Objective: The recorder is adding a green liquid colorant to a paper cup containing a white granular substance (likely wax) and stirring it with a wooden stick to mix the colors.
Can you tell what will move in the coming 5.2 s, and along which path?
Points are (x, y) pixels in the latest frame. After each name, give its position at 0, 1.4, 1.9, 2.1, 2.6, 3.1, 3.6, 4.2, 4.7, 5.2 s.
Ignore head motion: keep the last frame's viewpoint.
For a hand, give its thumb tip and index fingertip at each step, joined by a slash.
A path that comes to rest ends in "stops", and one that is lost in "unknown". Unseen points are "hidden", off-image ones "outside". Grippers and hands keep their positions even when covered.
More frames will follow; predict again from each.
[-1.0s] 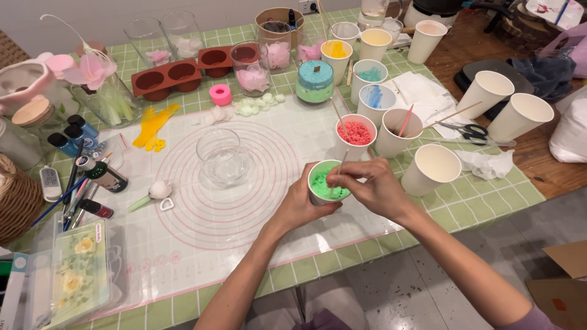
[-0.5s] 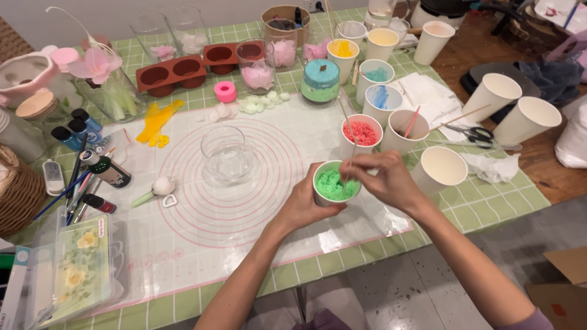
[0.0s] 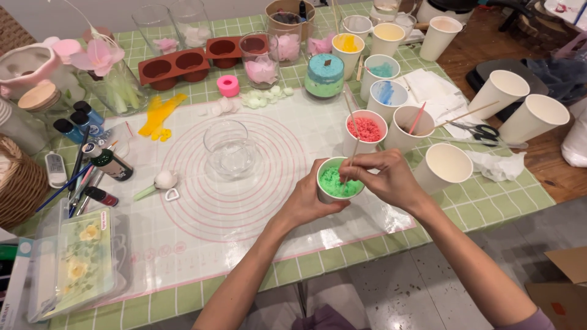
paper cup of green wax: (339, 182) (302, 215) (233, 245) (230, 236) (227, 214) (287, 152) (305, 99) (327, 102) (338, 107) (352, 122)
thin wooden stirring stick: (352, 159) (296, 201) (190, 245) (195, 238) (173, 193) (229, 58) outside (236, 16) outside (331, 3)
left hand: (347, 207)/(336, 161) (305, 181)/(299, 188) (188, 219)/(192, 227) (197, 223)/(204, 225) (172, 174)/(189, 172) (237, 36)/(247, 60) outside (223, 2)/(225, 36) outside/(289, 7) outside/(335, 16)
right hand: (345, 170)/(342, 171) (298, 240)/(301, 202) (234, 273)/(230, 232) (229, 265)/(229, 222) (222, 245)/(216, 188) (274, 180)/(272, 123) (294, 132)/(305, 64) (316, 138)/(323, 69) (325, 142)/(338, 74) (327, 153)/(347, 90)

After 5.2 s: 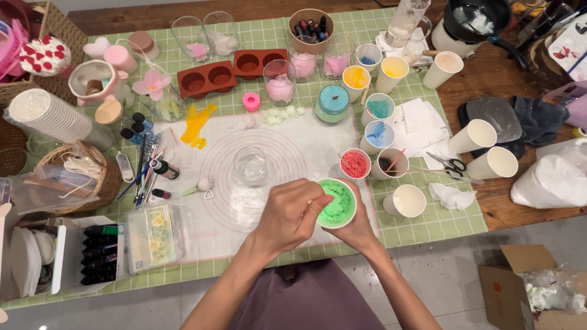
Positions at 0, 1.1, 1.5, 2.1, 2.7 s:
paper cup of green wax: (336, 204) (361, 203) (365, 203) (359, 199) (353, 199)
thin wooden stirring stick: (319, 199) (343, 228) (349, 231) (356, 228) (353, 219)
left hand: (328, 198)/(321, 204) (350, 237)/(337, 235) (349, 243)/(346, 237) (368, 241)/(355, 239) (362, 230)/(349, 233)
right hand: (318, 220)/(336, 182) (336, 205)/(375, 182) (333, 228)/(380, 181) (339, 219)/(374, 179) (334, 212)/(364, 181)

